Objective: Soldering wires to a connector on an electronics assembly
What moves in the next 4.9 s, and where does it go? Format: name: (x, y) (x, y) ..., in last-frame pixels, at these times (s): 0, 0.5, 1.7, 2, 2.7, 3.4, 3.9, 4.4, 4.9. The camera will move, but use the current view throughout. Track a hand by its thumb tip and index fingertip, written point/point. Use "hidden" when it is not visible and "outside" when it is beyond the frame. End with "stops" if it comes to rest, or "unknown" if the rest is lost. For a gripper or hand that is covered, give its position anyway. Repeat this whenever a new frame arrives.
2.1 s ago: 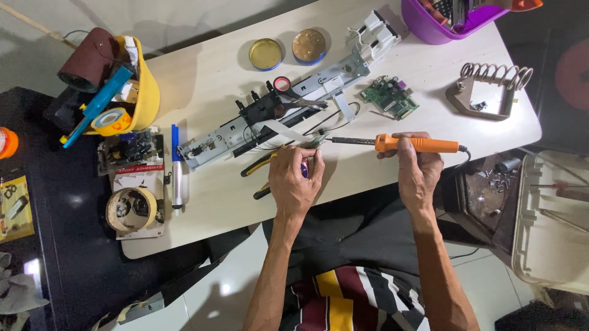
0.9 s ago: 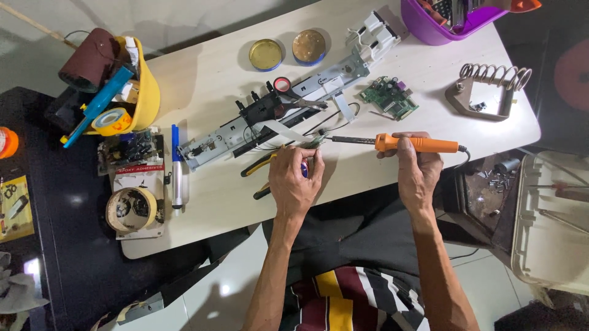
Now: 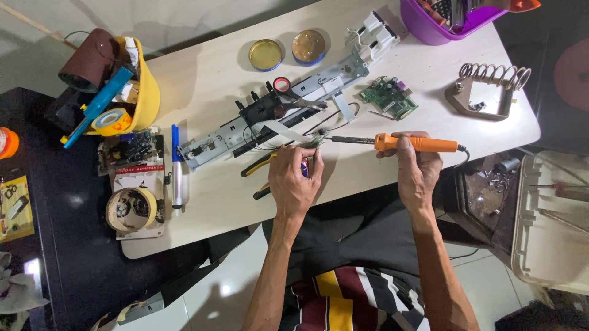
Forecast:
small blue solder wire spool: (303, 169) (303, 169) (304, 168) (304, 168) (304, 168) (304, 168) (304, 170) (314, 177) (312, 183)
left hand: (318, 150)/(313, 155) (318, 150)/(313, 154) (319, 150)/(315, 152) (318, 150)/(314, 152) (318, 149)/(314, 152) (318, 149)/(314, 153) (319, 156)/(314, 161) (328, 168)/(321, 174) (326, 177)/(317, 178)
right hand: (402, 139)/(394, 135) (403, 139)/(394, 136) (403, 137)/(394, 135) (403, 138)/(393, 135) (402, 139)/(394, 135) (402, 138)/(394, 135) (404, 138)/(395, 135) (409, 136)/(398, 136) (416, 138)/(404, 137)

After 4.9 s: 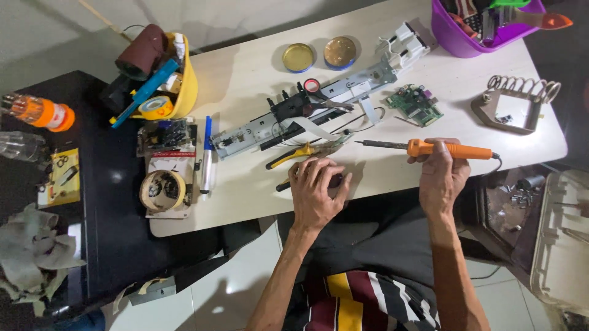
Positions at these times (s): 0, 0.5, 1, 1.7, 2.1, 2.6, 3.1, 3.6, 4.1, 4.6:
orange soldering iron: (421, 148) (426, 148) (422, 146) (421, 147) (421, 149) (420, 138) (414, 139) stops
blue and silver desoldering pump: (207, 156) (207, 156) (207, 156) (174, 159) (247, 160) (284, 147) (295, 161) (305, 173) stops
left hand: (350, 173)/(341, 173) (271, 196)/(277, 205) (225, 180)/(213, 168) (181, 175)/(175, 165) (245, 165)/(253, 161) (281, 149)/(277, 132) (304, 165)/(299, 151) (312, 179)/(309, 164) (313, 181)/(313, 167) (314, 180)/(314, 166)
right hand: (440, 143)/(428, 141) (439, 142)/(438, 148) (439, 144)/(428, 144) (432, 144)/(430, 146) (438, 142)/(430, 149) (437, 130)/(425, 130) (432, 132)/(422, 131) stops

